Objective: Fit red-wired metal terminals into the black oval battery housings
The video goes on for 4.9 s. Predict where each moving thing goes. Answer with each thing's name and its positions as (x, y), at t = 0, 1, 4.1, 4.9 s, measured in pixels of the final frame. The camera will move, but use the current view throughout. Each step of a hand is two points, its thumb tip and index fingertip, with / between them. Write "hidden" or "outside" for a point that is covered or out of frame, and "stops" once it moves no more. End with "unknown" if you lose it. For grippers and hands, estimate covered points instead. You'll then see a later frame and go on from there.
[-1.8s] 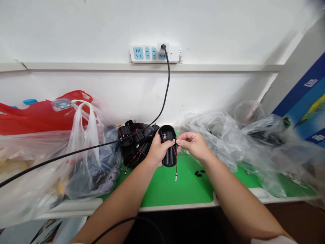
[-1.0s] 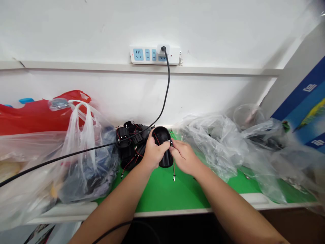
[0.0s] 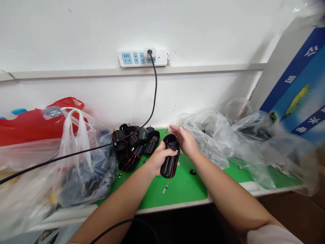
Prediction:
black oval battery housing with red wires: (170, 156) (175, 146) hidden hidden
black oval battery housing with red wires: (151, 143) (151, 143) (169, 136) (157, 137)
left hand: (176, 152)/(173, 141) (182, 156)/(178, 148) (147, 218)/(148, 213) (160, 134)/(157, 130)
right hand: (180, 128)/(170, 128) (184, 129)/(168, 134) (164, 143)/(160, 139) (173, 144)/(166, 136)

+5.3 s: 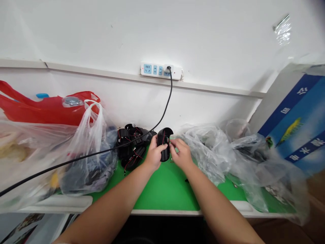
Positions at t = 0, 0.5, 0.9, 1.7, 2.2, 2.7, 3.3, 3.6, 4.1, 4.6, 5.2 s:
black oval battery housing with red wires: (164, 144) (164, 144) (164, 143) (166, 143) (166, 143) (164, 143) (164, 143) (165, 144) (160, 141) (164, 149) (166, 150)
small black plastic piece: hidden hidden hidden hidden hidden hidden hidden hidden hidden (189, 180) (184, 170)
left hand: (167, 145)/(163, 135) (167, 147)/(162, 135) (169, 146)/(163, 136) (168, 151)/(163, 136) (168, 151)/(163, 136) (166, 149)/(161, 135) (168, 150)/(162, 136) (169, 151)/(163, 136) (163, 139)/(159, 135) (171, 144)/(168, 142) (172, 146)/(170, 144)
right hand: (171, 145)/(168, 143) (171, 145)/(169, 146) (172, 145)/(170, 146) (172, 145)/(169, 145) (172, 147)/(167, 142) (169, 145)/(166, 139) (168, 146)/(166, 140) (169, 146)/(167, 140) (171, 142)/(168, 138) (180, 154)/(182, 158) (193, 180)/(183, 176)

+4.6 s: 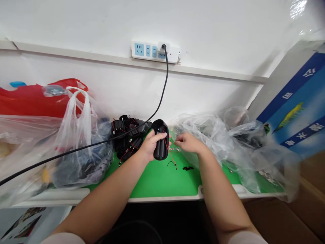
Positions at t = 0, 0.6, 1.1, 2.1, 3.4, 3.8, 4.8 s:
small black plastic piece: (185, 168) (181, 159) (177, 152) (172, 133) (170, 136) (170, 136) hidden
left hand: (167, 134)/(165, 132) (168, 136)/(166, 134) (168, 137)/(167, 134) (166, 136)/(161, 132) (167, 136)/(160, 126) (168, 138)/(160, 124) (164, 136)/(159, 128)
right hand: (177, 143)/(179, 148) (189, 167)/(180, 164) (180, 158)/(178, 159) (174, 135)/(171, 132) (171, 138)/(170, 136) (170, 138)/(170, 137) (166, 140)/(164, 145)

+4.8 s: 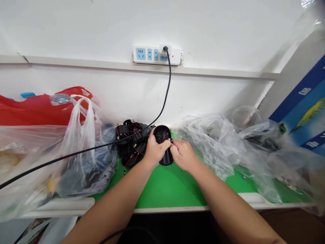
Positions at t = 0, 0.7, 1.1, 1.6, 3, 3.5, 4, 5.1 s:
black oval battery housing with red wires: (164, 144) (164, 145) (176, 158) (179, 145) hidden hidden hidden hidden
black oval battery housing with red wires: (150, 132) (150, 132) (150, 132) (150, 132) (141, 129) (162, 112) (187, 135) (166, 133)
left hand: (170, 140)/(164, 132) (170, 140)/(164, 134) (185, 157)/(183, 145) (186, 158)/(183, 150) unknown
right hand: (172, 144)/(170, 150) (173, 141)/(170, 148) (187, 128)/(174, 128) (186, 128)/(175, 131) (140, 131)/(148, 124) (172, 111)/(166, 114) (196, 124)/(189, 130) (170, 158)/(169, 161)

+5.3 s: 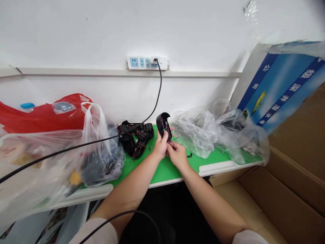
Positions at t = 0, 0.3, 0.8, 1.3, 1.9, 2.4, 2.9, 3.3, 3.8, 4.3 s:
black oval battery housing with red wires: (164, 127) (163, 127) (164, 131) (164, 136) (167, 140) (165, 138) (164, 138) (160, 136) (162, 134) (162, 134)
small black plastic piece: hidden hidden hidden hidden hidden (176, 148) (174, 135) (171, 123) (168, 132) (169, 131)
small black plastic piece: (191, 155) (191, 155) hidden hidden hidden (179, 150) (177, 149) stops
left hand: (168, 131)/(166, 128) (167, 131)/(166, 128) (165, 130)/(164, 129) (168, 133)/(166, 133) (171, 136)/(171, 137) (169, 135)/(169, 136) (169, 135)/(168, 136) (164, 132)/(161, 132) stops
right hand: (167, 145)/(166, 149) (170, 144)/(169, 150) (174, 145)/(173, 150) (187, 149)/(186, 155) (188, 156)/(186, 155) (175, 152)/(174, 147) (176, 153)/(175, 154) (172, 124)/(171, 123) (170, 132)/(167, 131) (171, 131)/(168, 130)

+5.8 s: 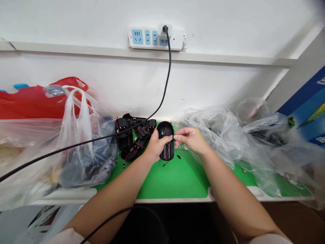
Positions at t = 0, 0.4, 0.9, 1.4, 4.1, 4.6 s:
black oval battery housing with red wires: (145, 130) (145, 130) (145, 130) (145, 130) (147, 128) (168, 118)
right hand: (174, 137)/(174, 137) (170, 136)/(170, 142) (170, 140)/(169, 146) (172, 135)/(169, 140) (151, 122)/(152, 121) (176, 125)/(177, 121)

